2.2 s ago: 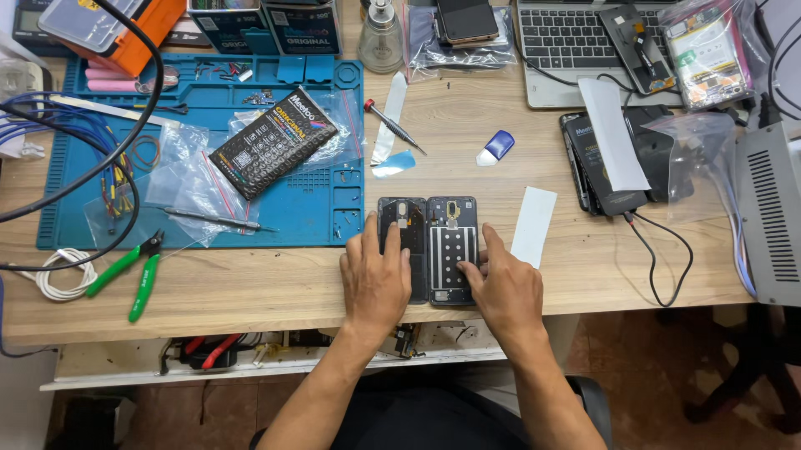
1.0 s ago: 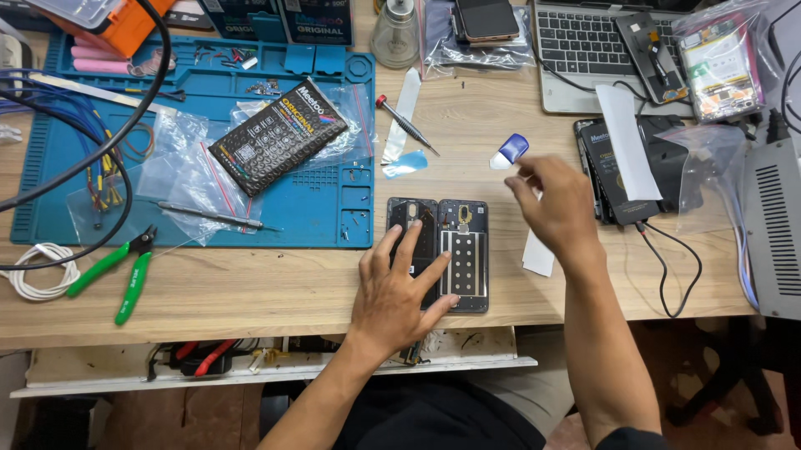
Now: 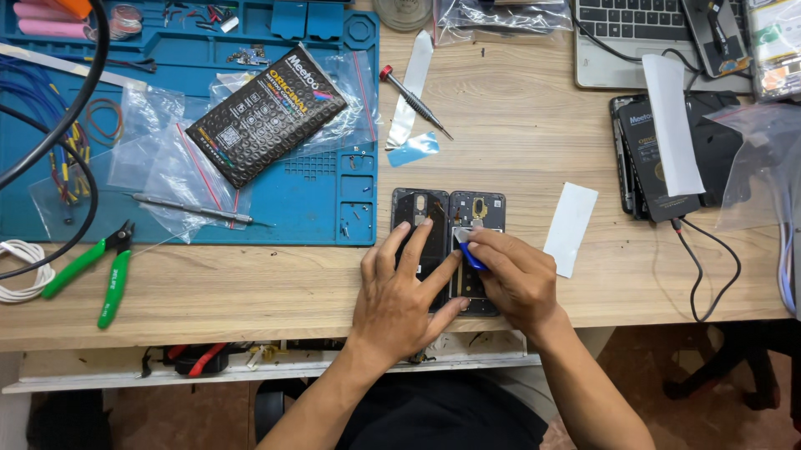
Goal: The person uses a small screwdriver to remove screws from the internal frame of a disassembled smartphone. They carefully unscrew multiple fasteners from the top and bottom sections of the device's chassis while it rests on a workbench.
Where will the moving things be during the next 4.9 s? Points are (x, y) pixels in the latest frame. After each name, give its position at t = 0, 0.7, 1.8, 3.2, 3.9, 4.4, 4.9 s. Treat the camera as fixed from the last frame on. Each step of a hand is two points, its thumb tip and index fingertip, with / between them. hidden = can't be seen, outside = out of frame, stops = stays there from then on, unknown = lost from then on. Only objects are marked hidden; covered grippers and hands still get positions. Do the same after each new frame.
blue pry tool with metal tip: (469, 249) (461, 245) (551, 169) stops
small precision screwdriver with red cap: (416, 103) (416, 103) (416, 103) (493, 227) (502, 221) (503, 223) (508, 219)
left hand: (467, 300)/(458, 257) (468, 298)/(458, 257) (471, 304)/(462, 257) (439, 216)/(464, 205) stops
right hand: (474, 248)/(466, 248) (468, 249)/(461, 252) (434, 117)/(432, 90) (500, 233)/(495, 231) (496, 230)/(482, 201) (497, 234)/(480, 201) (496, 223)/(495, 197)

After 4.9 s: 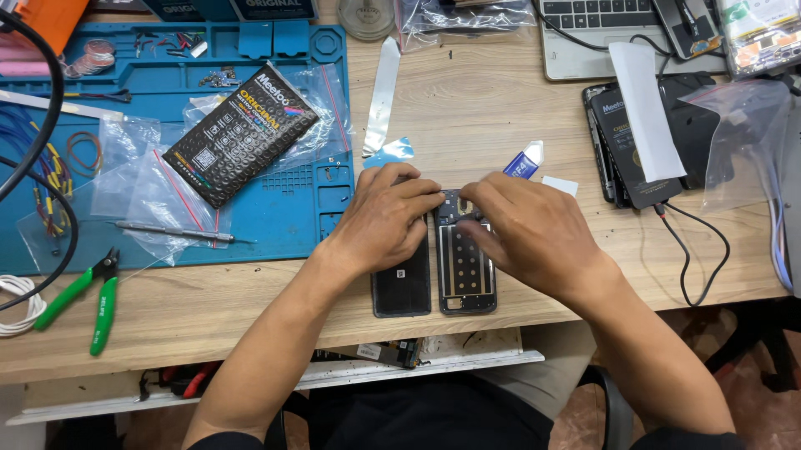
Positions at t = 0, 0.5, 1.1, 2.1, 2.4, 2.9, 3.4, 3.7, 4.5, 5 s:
small precision screwdriver with red cap: (479, 216) (501, 211) (504, 222) (492, 220) (498, 217) (507, 219) (505, 220) (507, 221) (510, 224) (509, 235)
left hand: (416, 217)/(443, 203) (443, 219)/(447, 214) (400, 197)/(392, 210) (406, 238)/(400, 241) (423, 219)/(425, 207) (440, 239)/(449, 220) (441, 239)/(449, 222) (445, 240)/(450, 223) (453, 253)/(454, 226) (461, 240)/(460, 228)
right hand: (470, 221)/(467, 195) (493, 212)/(495, 199) (505, 225)/(505, 225) (493, 230)/(483, 208) (484, 232)/(488, 196) (493, 221)/(496, 199) (499, 229)/(493, 205) (504, 228)/(497, 211) (507, 225)/(509, 221) (504, 235)/(505, 233)

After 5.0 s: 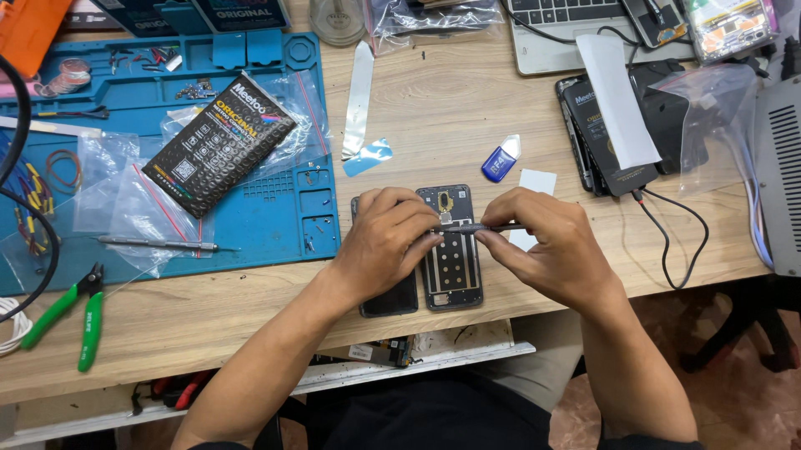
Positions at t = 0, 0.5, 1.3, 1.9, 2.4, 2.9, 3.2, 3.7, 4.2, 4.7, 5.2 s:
small precision screwdriver with red cap: (482, 228) (508, 215) (479, 206) (493, 210) (496, 206) (501, 209) (498, 211) (506, 215) (502, 185) (484, 179) (486, 174)
left hand: (439, 236)/(438, 224) (399, 205)/(390, 215) (371, 249)/(388, 214) (438, 252)/(443, 189) (431, 267)/(431, 193) (437, 264)/(432, 193) (446, 250)/(435, 187) (455, 221)/(457, 217) (434, 216)/(433, 213) stops
right hand: (478, 228)/(478, 225) (501, 215)/(504, 213) (484, 215)/(496, 207) (485, 221)/(491, 197) (492, 207)/(493, 193) (495, 211)/(488, 193) (488, 225)/(479, 193) (505, 219)/(497, 205) (498, 186)/(497, 179) (483, 183)/(479, 175) (484, 183)/(473, 159)

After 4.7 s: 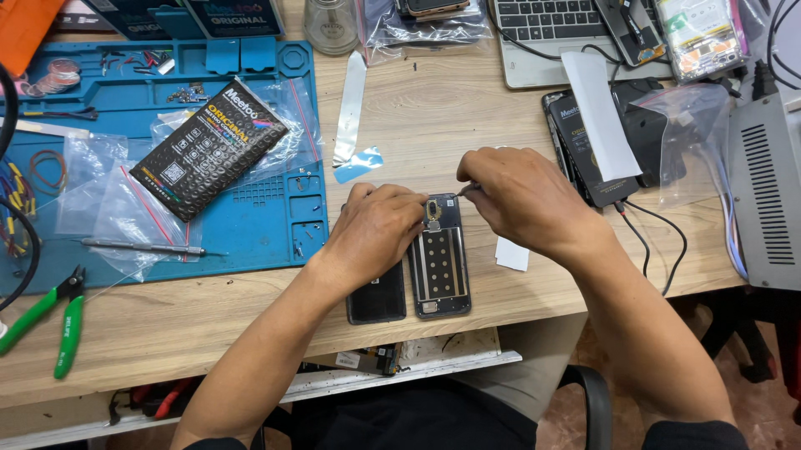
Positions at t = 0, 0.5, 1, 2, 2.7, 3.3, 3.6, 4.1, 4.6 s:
small precision screwdriver with red cap: (473, 189) (476, 184) (477, 185) (483, 189) (484, 191) (499, 192) (498, 202) (483, 198) (468, 195)
left hand: (422, 225)/(422, 223) (422, 228)/(420, 225) (420, 227)/(420, 223) (422, 225)/(419, 222) (421, 226)/(419, 224) (422, 217)/(421, 212) (430, 205)/(437, 203) (378, 199)/(379, 200) (361, 212)/(357, 214)
right hand: (473, 193)/(469, 185) (474, 193)/(463, 169) (467, 197)/(470, 165) (477, 190)/(471, 170) (475, 205)/(473, 174) (495, 197)/(496, 185) (494, 205)/(502, 192) (474, 199)/(477, 194) (464, 196)/(465, 192)

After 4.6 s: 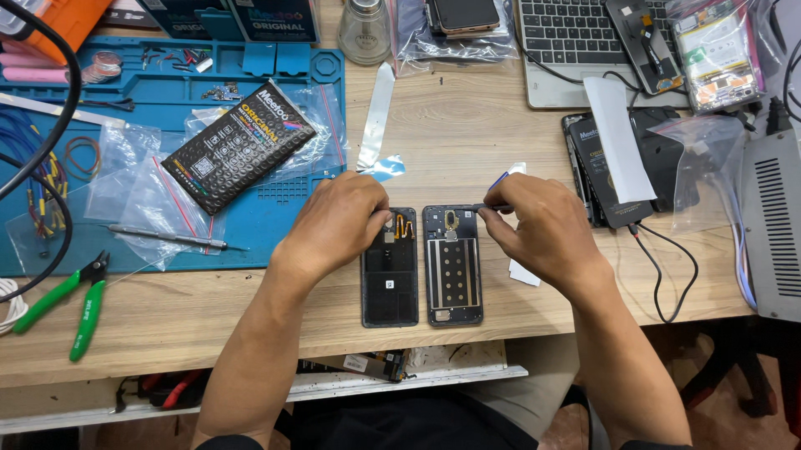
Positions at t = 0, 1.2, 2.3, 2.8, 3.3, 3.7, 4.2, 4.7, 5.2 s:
small precision screwdriver with red cap: (491, 207) (479, 200) (486, 202) (487, 201) (488, 203) (488, 213) (496, 206) (460, 206) (460, 202)
left hand: (383, 217)/(379, 219) (412, 232)/(418, 216) (423, 241)/(425, 224) (424, 240)/(424, 225) (423, 240)/(423, 225) (430, 221)/(433, 213) (417, 220)/(418, 216) (424, 234)/(426, 232) (383, 207)/(384, 209)
right hand: (487, 209)/(488, 204) (474, 199)/(478, 183) (479, 202)/(480, 191) (477, 204)/(473, 182) (482, 211)/(478, 193) (489, 216)/(492, 202) (487, 205)/(490, 201) (458, 216)/(455, 199) (452, 209)/(458, 186)

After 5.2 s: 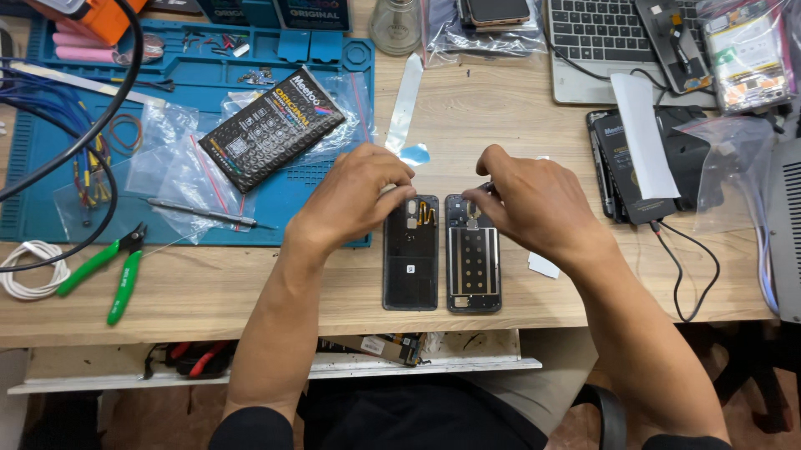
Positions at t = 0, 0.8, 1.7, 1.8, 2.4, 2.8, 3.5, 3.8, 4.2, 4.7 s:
small precision screwdriver with red cap: (486, 189) (491, 188) (491, 188) (489, 189) (495, 191) (504, 189) (481, 194) (470, 180) (473, 183) (478, 183)
left hand: (409, 191)/(411, 194) (428, 220)/(439, 206) (433, 229)/(446, 214) (434, 231)/(445, 215) (442, 222)/(448, 201) (439, 204)/(438, 201) (440, 224)/(439, 222) stops
right hand: (477, 196)/(484, 173) (476, 194)/(484, 173) (479, 191)/(490, 176) (488, 199)/(477, 173) (495, 200)/(489, 180) (499, 193)/(501, 185) (480, 200)/(475, 192) (466, 189)/(466, 171) (472, 194)/(467, 168) (466, 188)/(474, 168)

